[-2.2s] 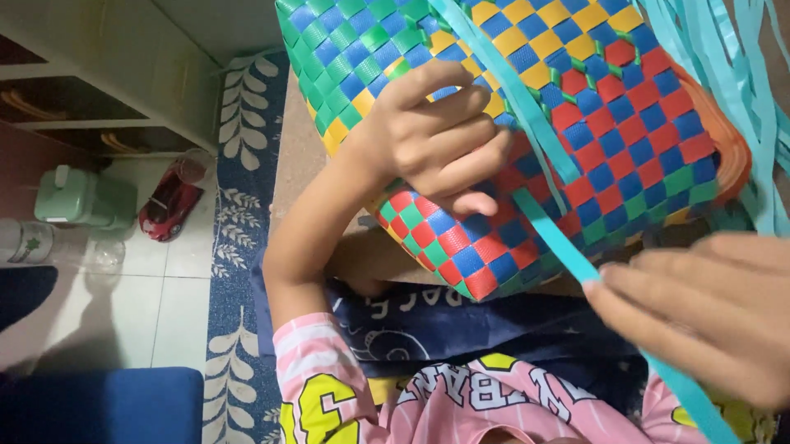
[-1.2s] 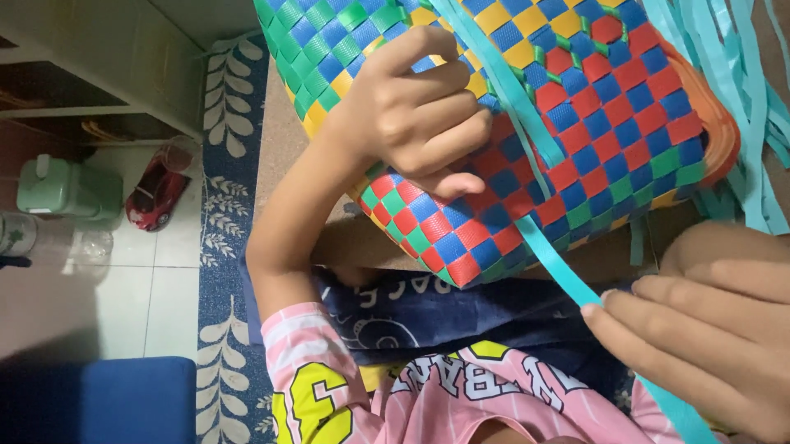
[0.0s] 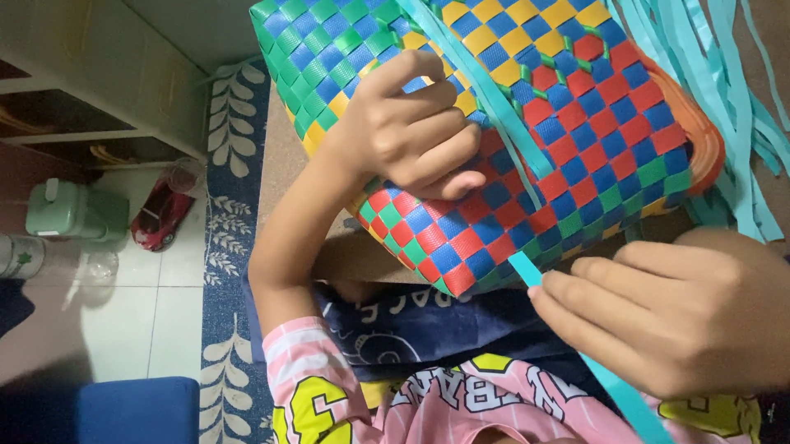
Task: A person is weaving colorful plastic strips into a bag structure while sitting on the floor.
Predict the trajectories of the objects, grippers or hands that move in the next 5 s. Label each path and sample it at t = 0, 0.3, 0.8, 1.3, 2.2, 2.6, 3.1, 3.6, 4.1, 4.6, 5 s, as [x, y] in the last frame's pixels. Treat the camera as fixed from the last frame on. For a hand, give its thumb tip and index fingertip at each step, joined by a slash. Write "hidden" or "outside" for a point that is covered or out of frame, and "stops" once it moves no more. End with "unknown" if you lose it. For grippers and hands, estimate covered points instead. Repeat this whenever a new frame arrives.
multicolored woven bag: [500, 123] [497, 124] [498, 136] [497, 135] [501, 126] [503, 118] [508, 114] [500, 109] [500, 100] [501, 99] [496, 87]
turquoise plastic strip: [592, 365] [600, 374] [609, 343] [618, 351] [606, 345] [664, 319] [592, 331] [628, 308] [594, 308] [600, 325] [577, 296]
left hand: [489, 162]/[461, 140] [487, 162]/[458, 142] [491, 166]/[462, 145] [487, 167]/[461, 145] [493, 158]/[465, 140] [494, 148]/[463, 134] [490, 142]/[456, 127] [480, 176]/[449, 143] [489, 162]/[468, 138] [483, 148]/[460, 128] [447, 34]/[425, 63]
right hand: [588, 312]/[551, 299] [585, 324]/[556, 299] [593, 287]/[560, 270] [592, 298]/[565, 275] [578, 264]/[543, 243] [585, 254]/[562, 241] [550, 245]/[526, 235] [557, 253]/[519, 238] [557, 263]/[521, 242] [601, 296]/[539, 266] [538, 243]/[505, 218]

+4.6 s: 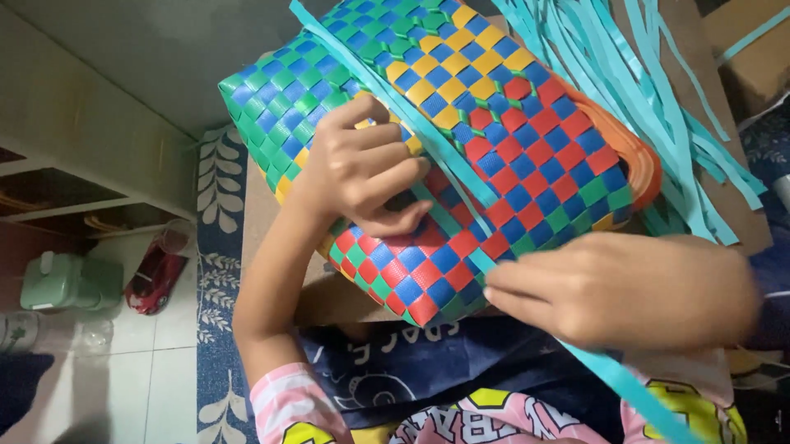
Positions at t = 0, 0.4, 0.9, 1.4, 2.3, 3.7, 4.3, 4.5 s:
turquoise plastic strip: [562, 343] [532, 316] [524, 297] [497, 274] [493, 276] [478, 265] [446, 228] [437, 223]
left hand: [434, 190]/[413, 174] [390, 101]/[376, 123] [413, 107]/[401, 87] [429, 149]/[404, 163] [419, 142]/[398, 159] [440, 164]/[419, 152] [432, 137]/[402, 154] [425, 131]/[397, 154]
right hand: [561, 315]/[500, 292] [494, 270]/[461, 250] [541, 283]/[479, 269] [537, 307]/[487, 281] [575, 316]/[533, 306] [531, 310]/[479, 281] [551, 310]/[484, 281] [550, 335]/[496, 305]

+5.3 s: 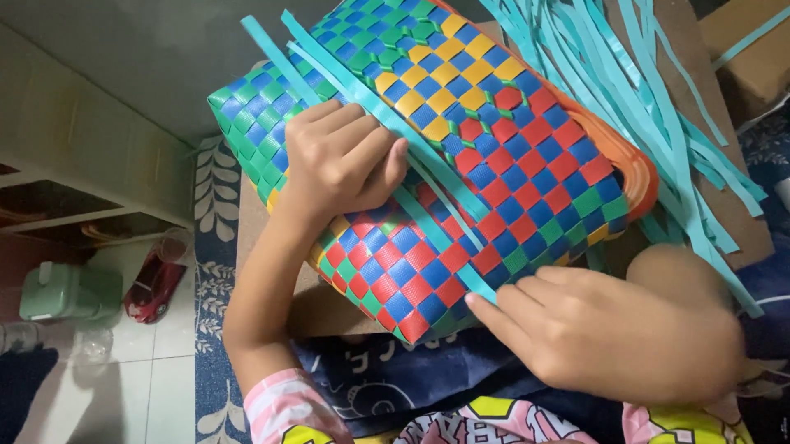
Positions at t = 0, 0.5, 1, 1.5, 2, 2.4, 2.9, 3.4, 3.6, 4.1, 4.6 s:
multicolored woven bag: [430, 160] [430, 160] [428, 158] [423, 161] [417, 161] [418, 164] [414, 162] [409, 162] [404, 157] [414, 159] [412, 156]
turquoise plastic strip: [413, 210] [406, 205] [405, 201] [401, 202] [397, 199] [394, 200] [390, 202] [385, 200] [381, 191] [283, 98] [283, 98]
left hand: [403, 127]/[379, 157] [403, 130]/[379, 161] [404, 128]/[378, 159] [402, 129]/[378, 159] [397, 128]/[370, 160] [397, 129]/[373, 160] [394, 127]/[369, 160] [388, 122]/[361, 158] [381, 115]/[359, 148] stops
right hand: [525, 327]/[476, 288] [575, 326]/[495, 299] [531, 305]/[469, 279] [520, 307]/[466, 283] [490, 306]/[456, 289] [483, 312]/[458, 296] [475, 275]/[446, 249] [441, 253]/[432, 225] [441, 250]/[419, 218] [541, 75]/[547, 34] [593, 51]/[621, 16]

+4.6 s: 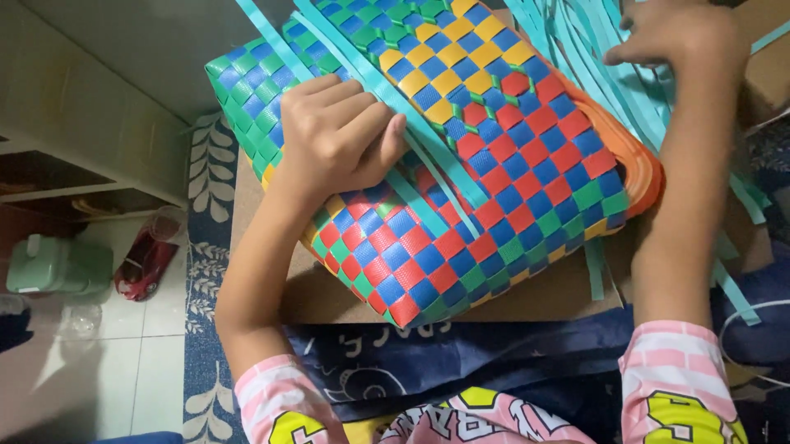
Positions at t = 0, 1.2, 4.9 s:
right hand: [610, 58]/[640, 24] [664, 51]/[659, 37] outside

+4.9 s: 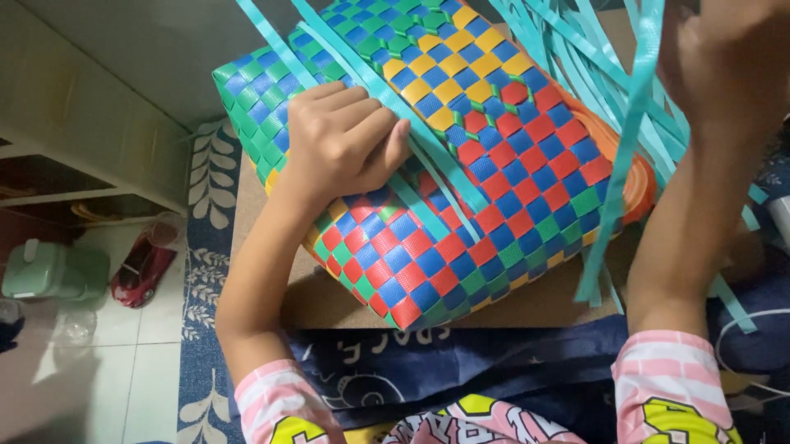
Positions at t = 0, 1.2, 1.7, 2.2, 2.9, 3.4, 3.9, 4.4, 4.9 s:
turquoise plastic strip: [632, 123] [610, 216] [599, 232] [586, 225] [571, 231] [642, 223] [728, 212] [769, 119] [759, 163]
right hand: outside/[688, 4] outside outside outside outside unknown

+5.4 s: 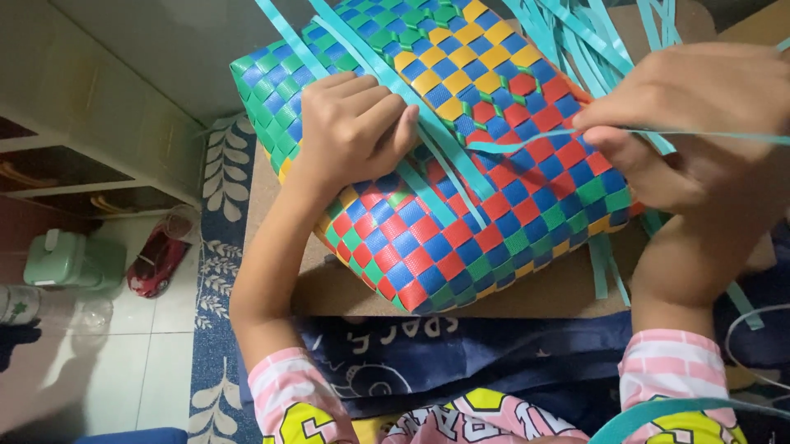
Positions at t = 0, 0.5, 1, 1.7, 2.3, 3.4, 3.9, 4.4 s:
turquoise plastic strip: [775, 139] [775, 142] [765, 147] [730, 178] [725, 185] [739, 102] [722, 83] [717, 159]
left hand: [411, 95]/[389, 126] [410, 94]/[386, 127] [423, 106]/[412, 70] [412, 175]/[430, 133] [427, 153]/[417, 137] [435, 158]/[434, 136] [432, 156]/[432, 141] [434, 154]/[431, 143]
right hand: [580, 134]/[593, 117] [515, 133]/[538, 122] [614, 126]/[616, 115] [568, 137]/[559, 134] [476, 188]/[475, 164] [554, 177]/[528, 173] [547, 154]/[522, 142] [609, 201]/[567, 189]

